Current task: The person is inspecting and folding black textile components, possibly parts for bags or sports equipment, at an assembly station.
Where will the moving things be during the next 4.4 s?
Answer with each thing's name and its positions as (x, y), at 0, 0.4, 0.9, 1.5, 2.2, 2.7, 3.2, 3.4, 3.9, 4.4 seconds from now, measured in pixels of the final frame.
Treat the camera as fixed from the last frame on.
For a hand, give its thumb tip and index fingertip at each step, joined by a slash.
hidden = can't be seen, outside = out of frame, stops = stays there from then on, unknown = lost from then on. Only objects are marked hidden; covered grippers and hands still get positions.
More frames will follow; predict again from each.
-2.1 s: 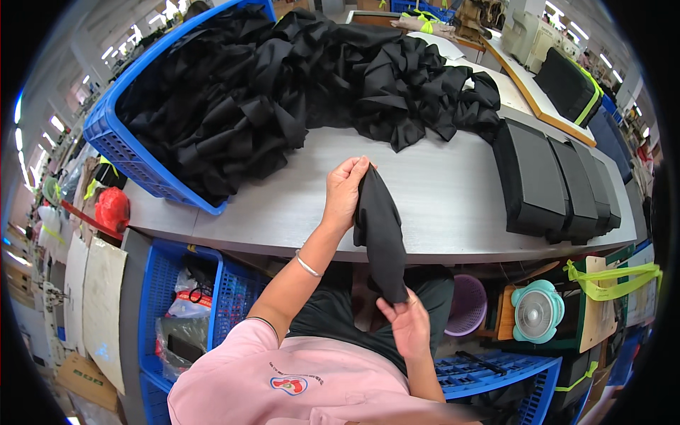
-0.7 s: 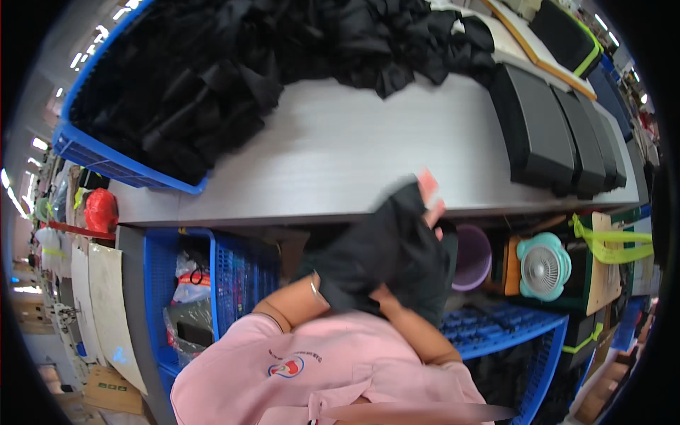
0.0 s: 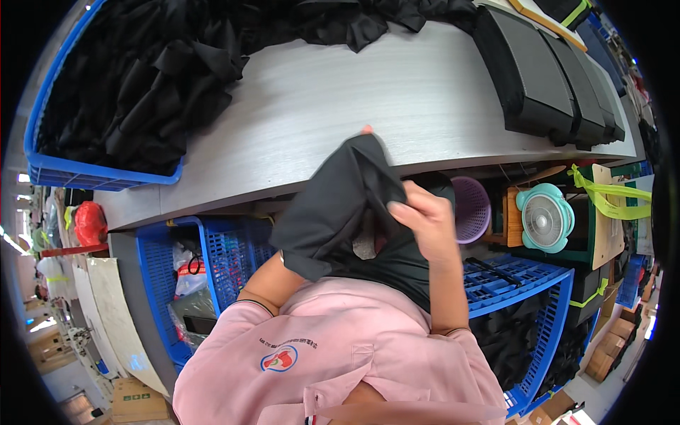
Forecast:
black fabric pouch with strap loop: (340, 204) (383, 200) (367, 175) (353, 166) (321, 132) (315, 137) (381, 128) (376, 125) (377, 123) (384, 110)
left hand: (375, 161)/(373, 138) (357, 214)/(378, 197) (368, 197)/(376, 172) (320, 168)/(337, 149) (302, 150)/(321, 142) (321, 180)/(322, 158) (314, 158)/(322, 140) (345, 146)/(361, 136) (368, 141)/(371, 128) (356, 133)/(343, 131)
right hand: (398, 207)/(400, 211) (450, 133)/(444, 128) (426, 161)/(431, 148) (425, 193)/(435, 195) (429, 154)/(428, 143) (354, 188)/(357, 171) (408, 156)/(406, 134) (390, 170)/(389, 143) (410, 147)/(409, 140) (430, 137)/(427, 141)

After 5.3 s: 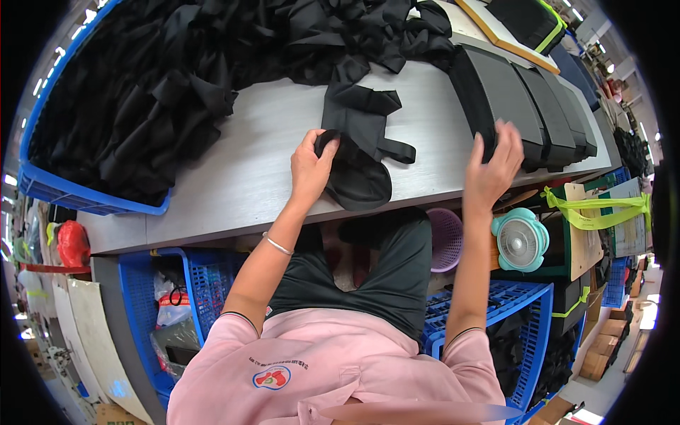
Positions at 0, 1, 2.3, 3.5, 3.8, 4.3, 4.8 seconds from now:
black fabric pouch with strap loop: (356, 143) (363, 140) (377, 134) (409, 172) (408, 171) (419, 160) (407, 173)
dark gray stiffener panel: (508, 93) (418, 245) hidden hidden hidden hidden hidden
left hand: (338, 140)/(330, 135) (395, 233)/(433, 242) (385, 209)/(406, 198) (388, 243)/(396, 203) (386, 241)/(394, 203) (374, 228)/(374, 193) (356, 225)/(366, 220)
right hand: (481, 138)/(500, 125) (408, 287)/(405, 285) (392, 216)/(396, 202) (425, 193)/(415, 181) (422, 186)/(411, 176) (422, 178)/(416, 168) (379, 216)/(382, 200)

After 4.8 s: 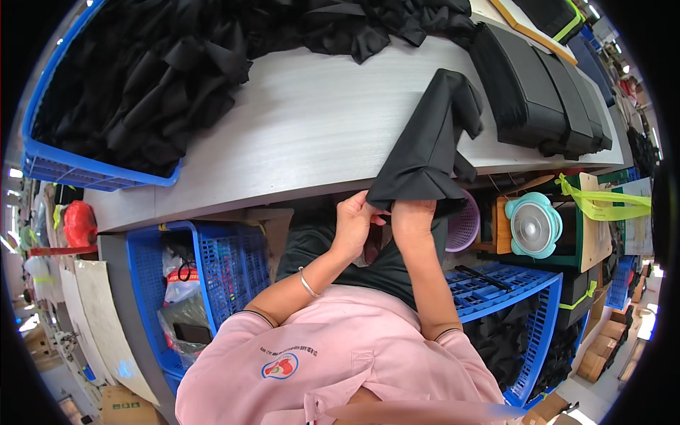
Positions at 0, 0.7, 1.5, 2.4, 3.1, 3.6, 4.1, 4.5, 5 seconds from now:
black fabric pouch with strap loop: (427, 147) (416, 137) (407, 140) (377, 164) (519, 405) hidden hidden hidden hidden
black fabric pouch with strap loop: hidden hidden hidden hidden hidden hidden (329, 30) (357, 127) (427, 164)
left hand: (374, 197)/(384, 192) (383, 206)/(389, 216) (359, 201)/(352, 185) (371, 136)/(363, 105) (339, 118)/(338, 107) (315, 89)/(316, 75) (329, 26)/(323, 23) (377, 149)/(375, 119) (449, 249)/(460, 241)
right hand: (398, 189)/(401, 172) (372, 187)/(382, 171) (377, 189)/(382, 183) (402, 210)/(402, 200) (499, 408)/(499, 405) (500, 286)/(514, 281) (435, 229)/(439, 214) (383, 167)/(382, 155) (429, 168)/(424, 151)

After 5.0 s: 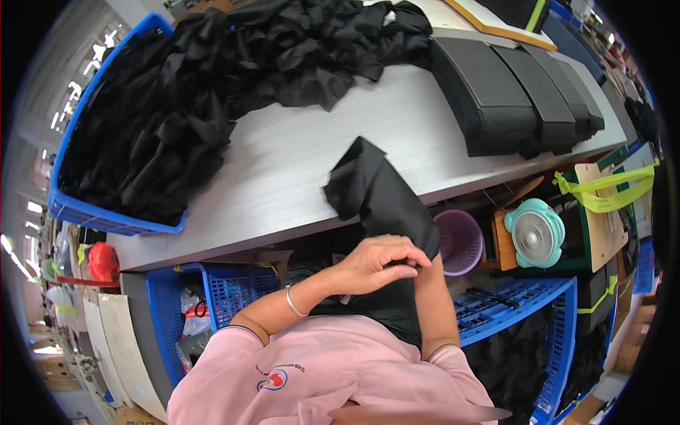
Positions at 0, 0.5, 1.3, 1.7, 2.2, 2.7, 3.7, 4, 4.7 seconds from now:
black fabric pouch with strap loop: (382, 197) (436, 222) (429, 233) (388, 233) (321, 232) (365, 275) (308, 258) (331, 239) (331, 233)
left hand: (413, 275)/(424, 266) (417, 210)/(410, 199) (429, 310)/(429, 286) (355, 210)/(359, 212) (303, 179)/(311, 183) (356, 246)/(374, 243) (331, 240)/(339, 214) (334, 256)/(349, 237) (321, 246)/(335, 229)
right hand: (386, 200)/(382, 184) (426, 194)/(422, 169) (416, 224)/(409, 204) (375, 235)/(373, 215) (380, 252)/(401, 218) (351, 215)/(356, 229) (356, 256)/(358, 251) (379, 189)/(370, 190) (360, 226)/(364, 226)

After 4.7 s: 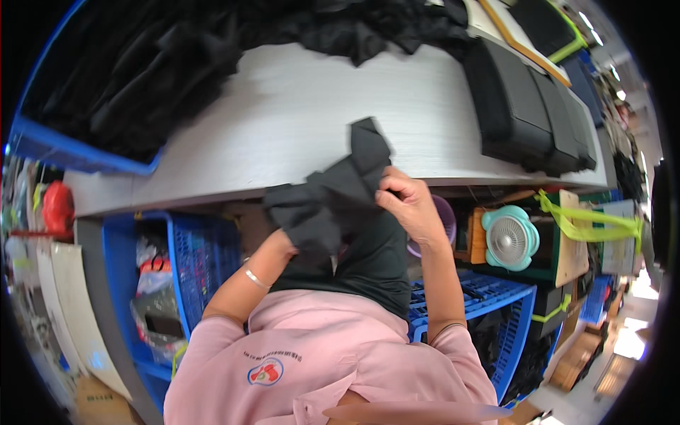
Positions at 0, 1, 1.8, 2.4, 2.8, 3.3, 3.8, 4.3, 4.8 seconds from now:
black fabric pouch with strap loop: (335, 197) (369, 127) (382, 129) (371, 114) stops
dark gray stiffener panel: (518, 87) (518, 87) (518, 87) (518, 87) (518, 86) (495, 116) (520, 90) (523, 86) (455, 152)
left hand: (317, 208)/(332, 192) (326, 135)/(337, 128) (351, 134)/(368, 138) (338, 133)/(332, 116) (339, 138)/(335, 124) (385, 185)/(398, 185) (404, 217)/(414, 218) (403, 228)/(413, 228) (397, 199)/(420, 206)
right hand: (376, 196)/(379, 197) (394, 157)/(380, 144) (396, 147)/(396, 134) (404, 140)/(412, 133) (502, 103)/(519, 99) (483, 141)/(489, 150) (508, 107)/(520, 116) (521, 112)/(521, 101) (445, 215)/(449, 195)

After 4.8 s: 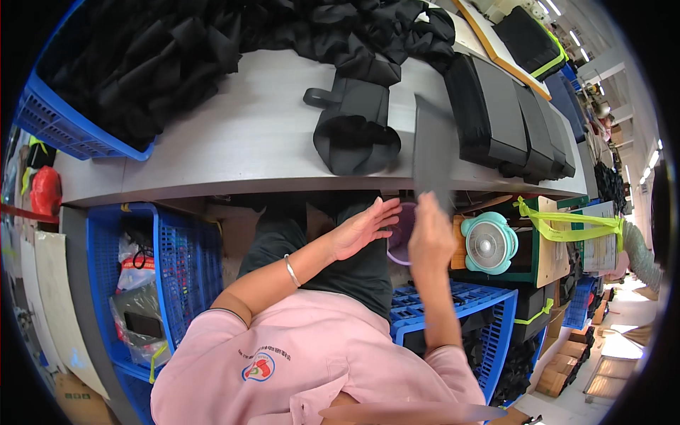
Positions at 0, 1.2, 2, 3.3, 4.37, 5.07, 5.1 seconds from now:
black fabric pouch with strap loop: (358, 117) (358, 117) (383, 138) (392, 151) stops
dark gray stiffener panel: (435, 154) (395, 201) hidden hidden hidden hidden hidden
left hand: (379, 197)/(401, 206) (365, 201)/(354, 174) (362, 214)/(388, 206) (370, 205)/(378, 168) (338, 199)/(341, 164) (355, 206)/(366, 225) (358, 210)/(367, 227)
right hand: (425, 212)/(429, 192) (392, 241)/(398, 224) (373, 189)/(376, 184) (405, 179)/(391, 164) (383, 174)/(388, 160) (357, 187)/(359, 182) (358, 187)/(362, 183)

